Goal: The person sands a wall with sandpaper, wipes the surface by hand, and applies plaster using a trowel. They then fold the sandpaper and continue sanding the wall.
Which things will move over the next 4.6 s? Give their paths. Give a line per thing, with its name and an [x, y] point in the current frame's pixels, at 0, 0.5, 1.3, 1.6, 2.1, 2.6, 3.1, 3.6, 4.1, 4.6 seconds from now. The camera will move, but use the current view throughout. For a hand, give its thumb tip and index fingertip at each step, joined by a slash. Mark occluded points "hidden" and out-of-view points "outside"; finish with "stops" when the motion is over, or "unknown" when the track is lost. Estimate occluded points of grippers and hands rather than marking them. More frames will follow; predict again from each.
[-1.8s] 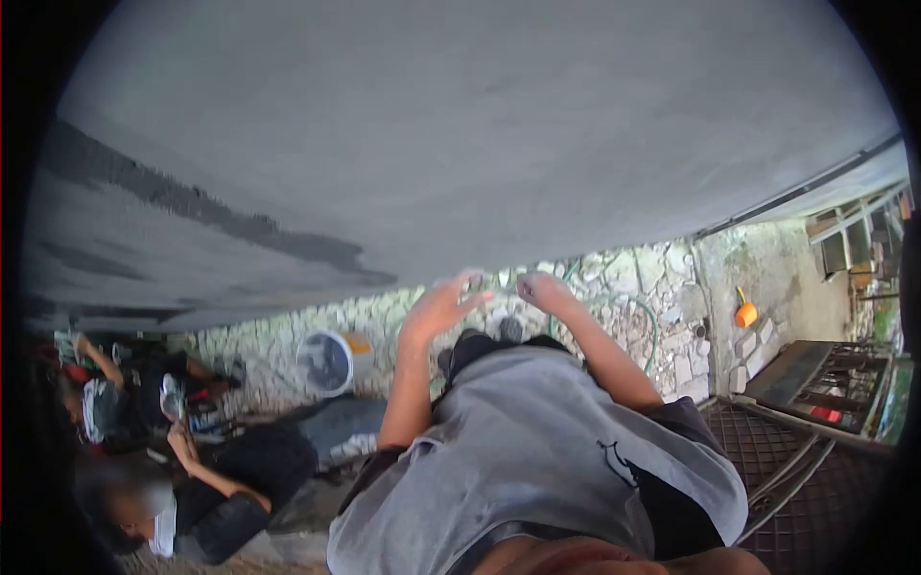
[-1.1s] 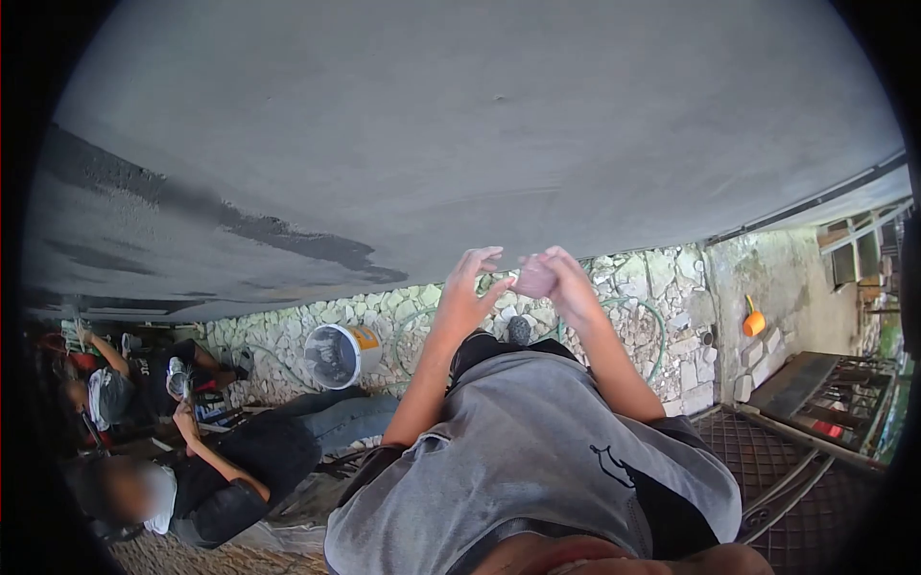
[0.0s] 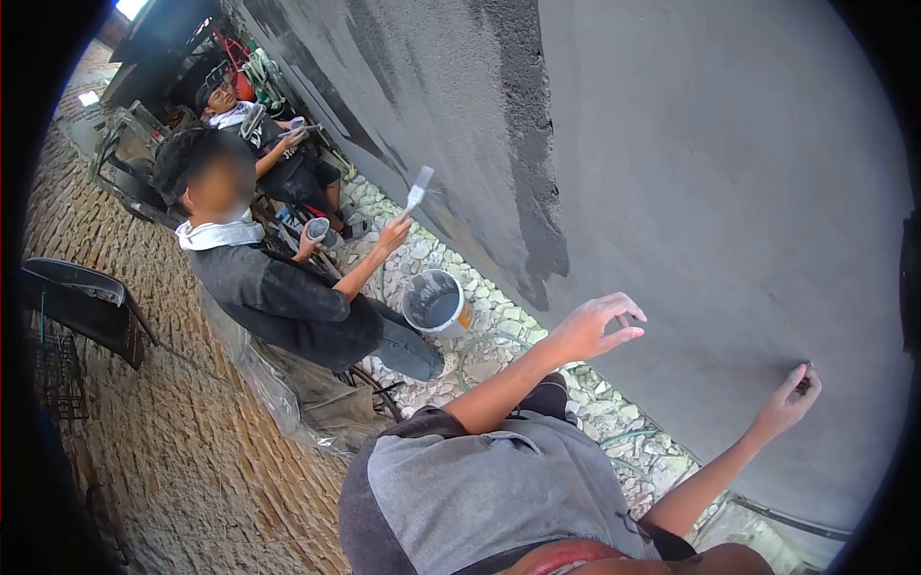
folded reddish-purple sandpaper: [803, 379] [803, 373] [788, 363] [790, 354] [769, 394] [728, 405] [733, 421] [743, 430] [737, 448] [784, 420]
left hand: [638, 335]/[641, 321] [626, 291]/[626, 279] [604, 190]/[622, 242] [605, 188]/[621, 242] [626, 210]/[640, 244] [703, 416]/[731, 381] [705, 438]/[728, 399] [728, 414]/[727, 401] [730, 424]/[723, 431] [734, 399]/[734, 418]
right hand: [802, 366]/[802, 370] [803, 362]/[799, 368] [821, 390]/[785, 369] [808, 363]/[793, 357] [782, 409]/[763, 432] [747, 407]/[739, 436] [755, 419]/[750, 445] [759, 432]/[753, 455] [760, 449]/[753, 473] [794, 417]/[774, 452]

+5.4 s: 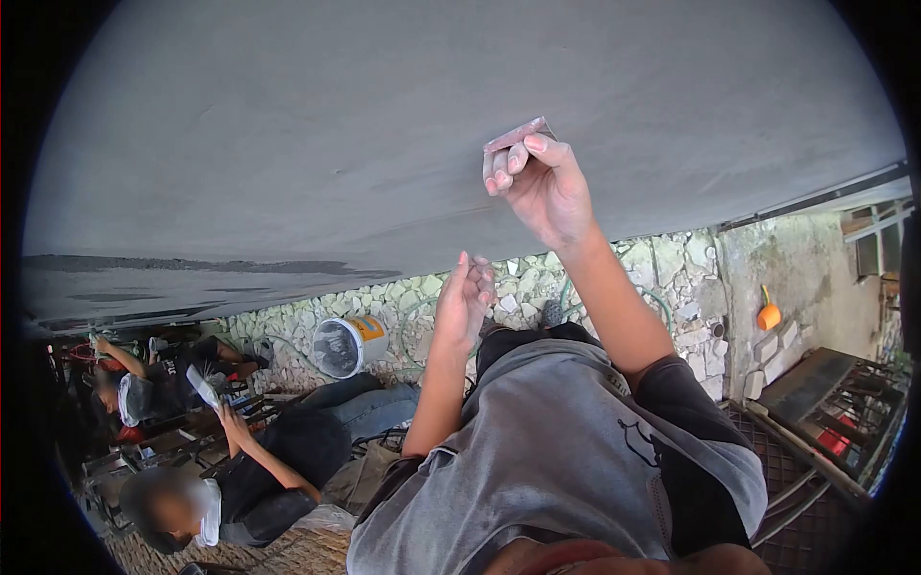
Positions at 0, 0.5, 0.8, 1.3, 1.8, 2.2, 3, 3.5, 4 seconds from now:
folded reddish-purple sandpaper: [515, 135] [514, 134] [513, 155] [526, 197] [512, 178] [519, 205] [505, 189] [492, 196] [478, 200]
left hand: [458, 255]/[481, 263] [451, 248]/[475, 256] [450, 238]/[472, 247] [446, 235]/[466, 244] [421, 250]/[443, 256] [417, 243]/[439, 250] [408, 246]/[429, 250] [399, 252]/[422, 255] [349, 271]/[370, 273]
right hand: [532, 138]/[516, 172] [530, 136]/[520, 175] [529, 149]/[507, 174] [514, 197]/[499, 214] [493, 183]/[496, 215] [497, 205]/[508, 223] [475, 197]/[492, 218] [464, 204]/[479, 221] [455, 201]/[473, 219]

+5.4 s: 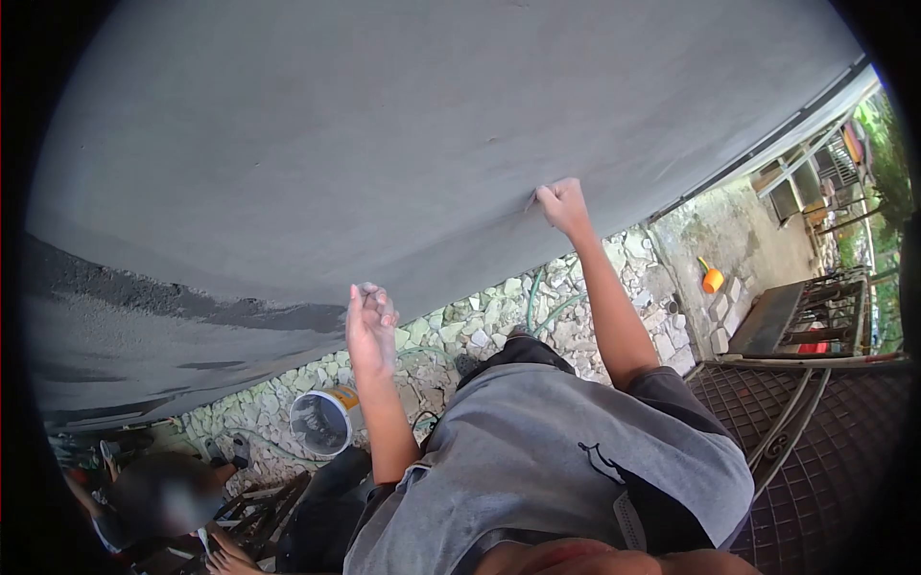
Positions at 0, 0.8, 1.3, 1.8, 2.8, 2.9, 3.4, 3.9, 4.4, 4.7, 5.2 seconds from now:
folded reddish-purple sandpaper: [544, 191] [531, 172] [508, 193] [498, 202] [490, 197] [492, 189] [461, 197] [475, 192] stops
left hand: [350, 289]/[371, 290] [342, 270]/[365, 272] [345, 264]/[366, 267] [340, 266]/[362, 269] [397, 267]/[420, 272] [409, 268]/[431, 273] [480, 253]/[485, 246] [480, 205]/[468, 194] [502, 183]/[478, 198] [502, 186]/[490, 196] [503, 190]/[494, 196]
right hand: [542, 186]/[559, 204] [527, 172]/[549, 190] [494, 197]/[511, 212] [482, 209]/[498, 224] [470, 204]/[491, 220] [470, 199]/[492, 216] [466, 190]/[478, 220] [491, 178]/[508, 208] [707, 111]/[704, 135] [699, 108]/[697, 133] [700, 108]/[697, 134]

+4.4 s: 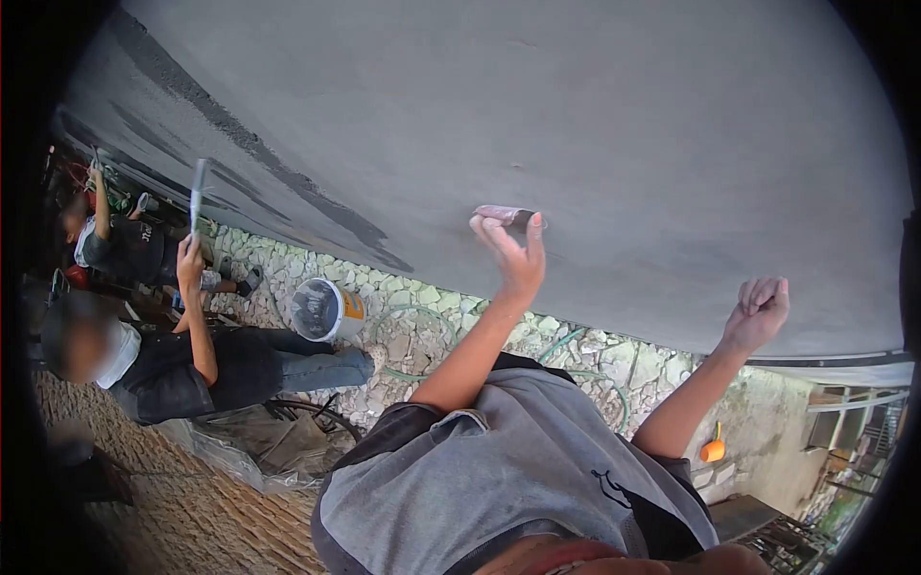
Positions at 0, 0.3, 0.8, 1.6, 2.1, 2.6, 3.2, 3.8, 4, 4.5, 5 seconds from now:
folded reddish-purple sandpaper: [505, 216] [512, 214] [511, 214] [514, 214] [452, 194] [359, 185] [375, 187] [431, 209] [483, 214] [475, 206] [497, 218]
left hand: [536, 216]/[509, 216] [534, 218]/[518, 220] [535, 222]/[524, 222] [499, 206]/[517, 211] [456, 192]/[461, 199] [340, 184]/[366, 185] [369, 190]/[387, 193] [424, 207]/[437, 208] [476, 216]/[483, 222] [478, 205]/[482, 212] [476, 204]/[486, 213]

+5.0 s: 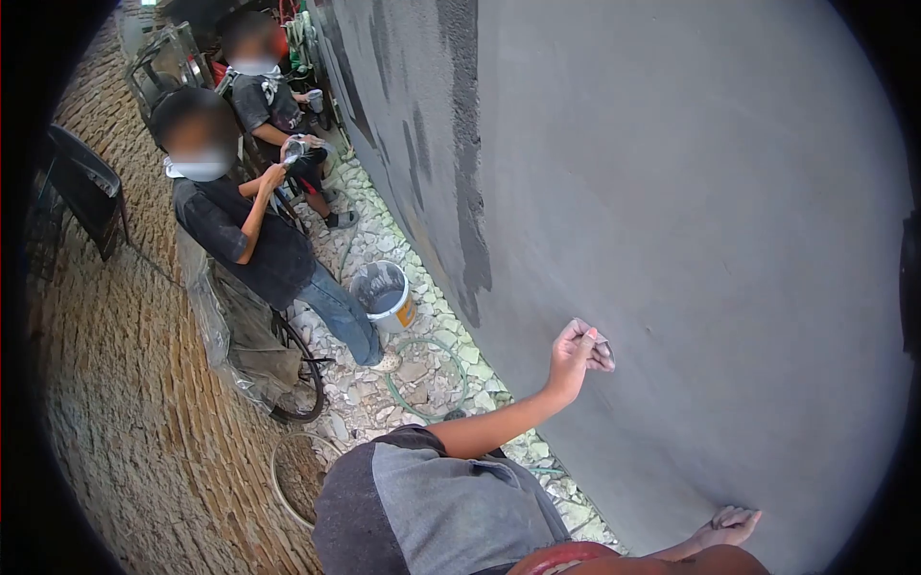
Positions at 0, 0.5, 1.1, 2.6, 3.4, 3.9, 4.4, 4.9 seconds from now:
folded reddish-purple sandpaper: [600, 349] [601, 344] [583, 331] [526, 254] [564, 313] [565, 315] [569, 312] [568, 296]
left hand: [594, 328]/[595, 340] [592, 323]/[600, 353] [554, 296]/[576, 332] [512, 246]/[533, 259] [543, 291]/[566, 313] [544, 291]/[566, 313] [541, 284]/[566, 302] [555, 271]/[571, 293]

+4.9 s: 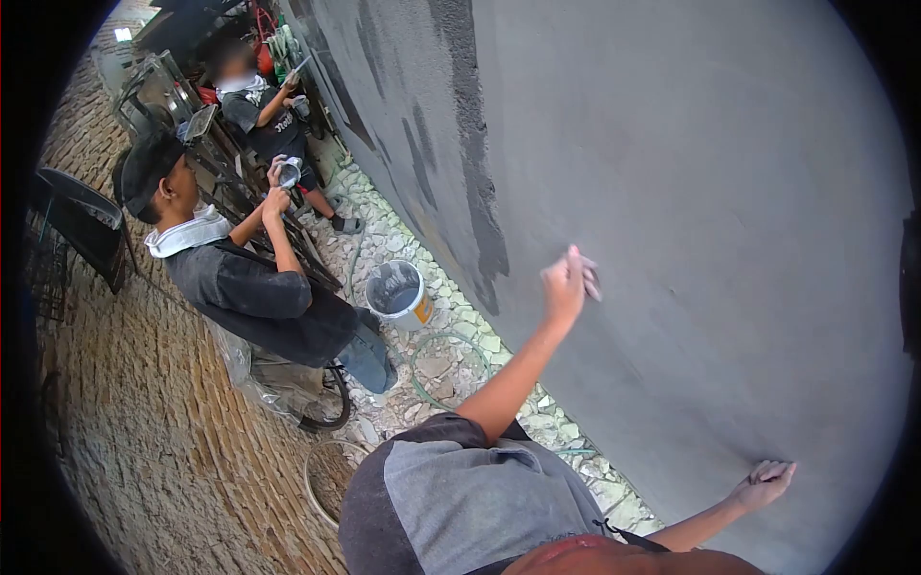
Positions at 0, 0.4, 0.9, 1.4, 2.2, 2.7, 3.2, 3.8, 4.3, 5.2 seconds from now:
folded reddish-purple sandpaper: [587, 270] [661, 348] [631, 412] [567, 379] [556, 309] [541, 305] [536, 306] [532, 308] [523, 309] [528, 336]
left hand: [572, 248]/[590, 268] [657, 336]/[652, 361] [632, 412]/[620, 426] [564, 365]/[552, 379] [549, 287]/[533, 299] [533, 280]/[527, 297] [519, 291]/[517, 292] [517, 291]/[520, 295] [512, 289]/[515, 288] [503, 309]/[516, 300]
right hand: [795, 469]/[771, 481] [793, 466]/[773, 477] [692, 435]/[669, 441] [582, 377]/[572, 380] [569, 321]/[572, 330] [546, 319]/[545, 324] [546, 323]/[549, 329] [543, 324]/[551, 323] [539, 325]/[543, 316] [542, 327]/[532, 327]

